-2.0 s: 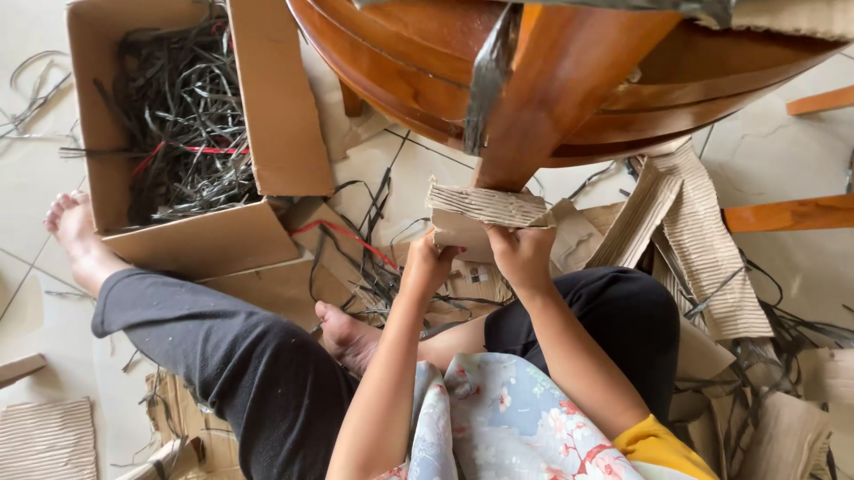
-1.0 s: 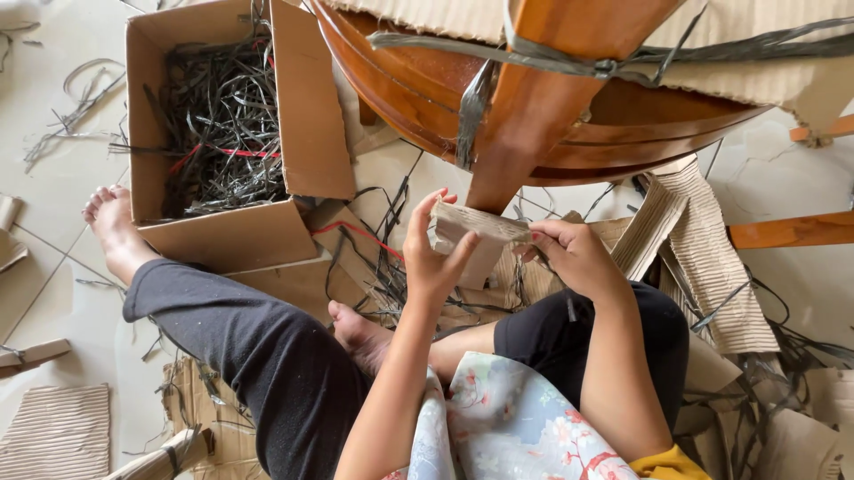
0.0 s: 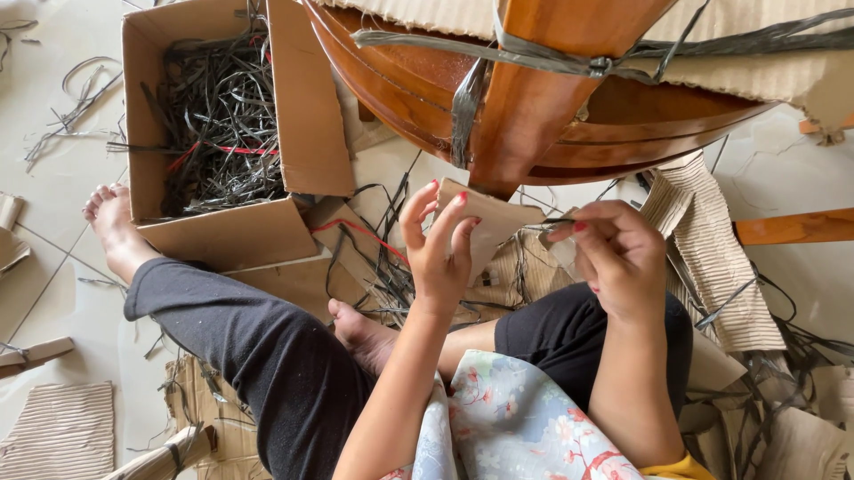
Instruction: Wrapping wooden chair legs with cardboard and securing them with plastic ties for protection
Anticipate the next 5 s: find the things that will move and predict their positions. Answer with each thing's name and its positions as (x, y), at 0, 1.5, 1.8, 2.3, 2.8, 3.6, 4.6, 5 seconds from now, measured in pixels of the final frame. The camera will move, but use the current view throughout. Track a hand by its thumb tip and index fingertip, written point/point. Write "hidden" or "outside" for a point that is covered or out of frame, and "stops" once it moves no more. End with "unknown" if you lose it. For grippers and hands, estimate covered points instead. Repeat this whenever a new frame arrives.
corrugated cardboard strip: (488, 232) (490, 215) (491, 216) (491, 215) (488, 213) (475, 225) (499, 225) (499, 223)
black plastic tie: (554, 223) (529, 191) (526, 191) (535, 202) (516, 225) (429, 201) (478, 227) (475, 227)
left hand: (471, 218)/(466, 200) (479, 212)/(464, 181) (507, 215)/(456, 177) (515, 212)/(459, 176) (483, 211)/(461, 181) (467, 177)/(457, 171) (485, 205)/(467, 203) (487, 207)/(467, 204)
right hand: (577, 226)/(573, 217) (497, 203)/(514, 183) (524, 197)/(518, 190) (543, 207)/(551, 194) (489, 222)/(526, 188) (477, 198)/(496, 178) (555, 194)/(559, 190) (541, 220)/(532, 192)

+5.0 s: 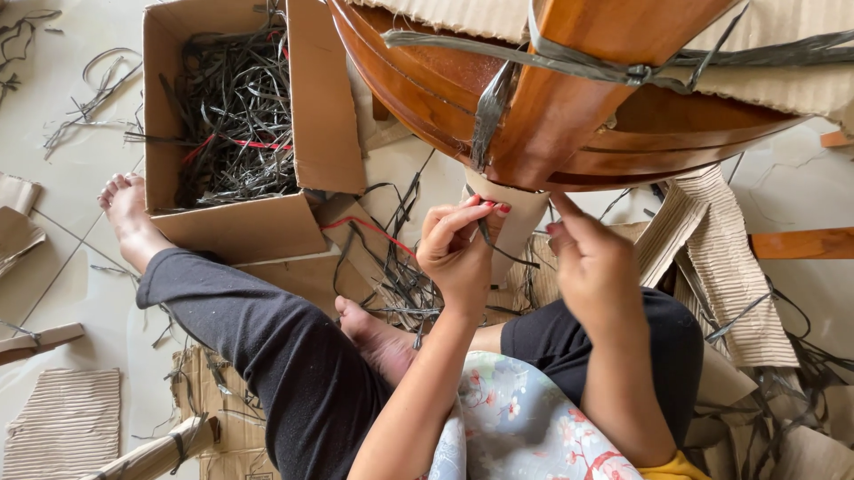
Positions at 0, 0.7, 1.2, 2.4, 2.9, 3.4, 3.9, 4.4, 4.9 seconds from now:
corrugated cardboard strip: (515, 227) (505, 223) (496, 220) (494, 212) (504, 219) stops
black plastic tie: (488, 229) (488, 237) (471, 231) (482, 223) (513, 214) (498, 219) (509, 222) (500, 232) (508, 217)
left hand: (501, 210)/(481, 206) (504, 208)/(484, 212) (456, 230)/(476, 226) (506, 222)/(517, 234) (497, 212)/(514, 198) (495, 230)/(503, 228) (493, 250)/(501, 252) (457, 214)/(477, 228) (450, 222)/(467, 245)
right hand: (555, 225)/(547, 196) (536, 229)/(530, 226) (513, 226)/(499, 238) (522, 234)/(519, 219) (534, 221)/(507, 222) (532, 225)/(519, 232) (529, 227)/(529, 225) (523, 259)/(528, 277) (534, 212)/(539, 225)

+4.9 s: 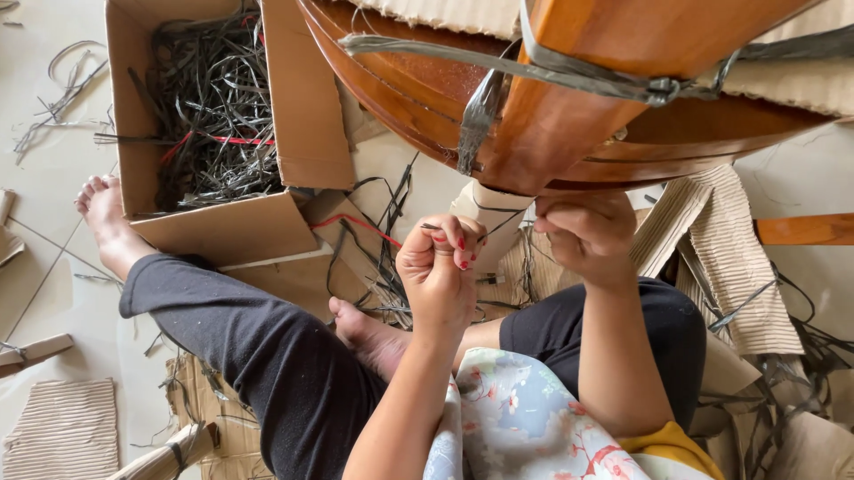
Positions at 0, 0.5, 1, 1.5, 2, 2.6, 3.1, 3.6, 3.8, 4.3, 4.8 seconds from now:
black plastic tie: (504, 217) (506, 214) (534, 217) (541, 217) (533, 223) (532, 222) (533, 212) (529, 212) stops
left hand: (442, 225)/(462, 248) (479, 252)/(481, 225) (534, 223)/(536, 224) (522, 219)/(533, 212) (520, 220)/(527, 215) (505, 235)/(520, 212) (534, 277)/(533, 219) (521, 242)/(483, 206) (522, 233)/(488, 208) (514, 229)/(493, 253) (492, 236)/(473, 256)
right hand: (532, 211)/(538, 224) (522, 214)/(530, 223) (529, 215)/(535, 225) (559, 241)/(563, 254) (545, 219)/(545, 220) (542, 225)/(537, 224) (538, 225)/(536, 229) (537, 216)/(527, 231) (537, 215)/(529, 230) (536, 227)/(534, 229) (545, 221)/(543, 226)

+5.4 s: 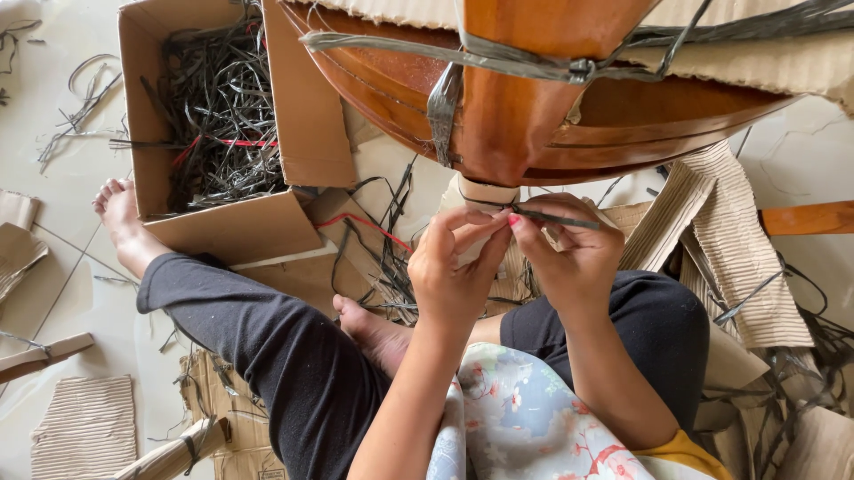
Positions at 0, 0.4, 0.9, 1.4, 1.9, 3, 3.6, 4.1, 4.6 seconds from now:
left hand: (506, 222)/(486, 223) (497, 221)/(480, 215) (499, 217)/(477, 210) (497, 221)/(462, 230) (499, 217)/(477, 216) (487, 227)/(471, 256) (423, 205)/(405, 226) (486, 238)/(467, 215) (483, 209)/(482, 208)
right hand: (517, 214)/(520, 206) (522, 208)/(515, 210) (526, 212)/(521, 214) (529, 208)/(520, 212) (523, 209)/(518, 204) (526, 207)/(518, 213) (552, 184)/(542, 181) (527, 231)/(539, 198) (553, 185)/(536, 194)

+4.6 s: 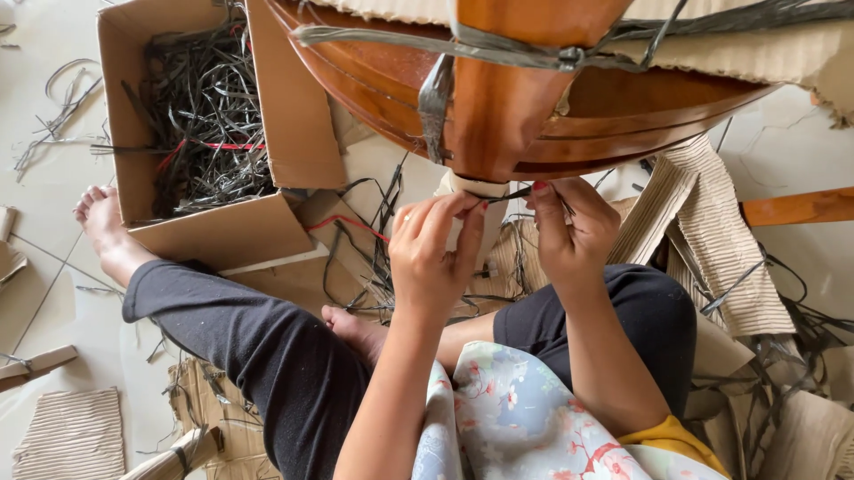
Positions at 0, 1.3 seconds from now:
black plastic tie: (510, 195) (559, 179)
left hand: (475, 204)/(474, 203) (436, 361)/(423, 338)
right hand: (543, 180)/(527, 189) (425, 284)/(427, 283)

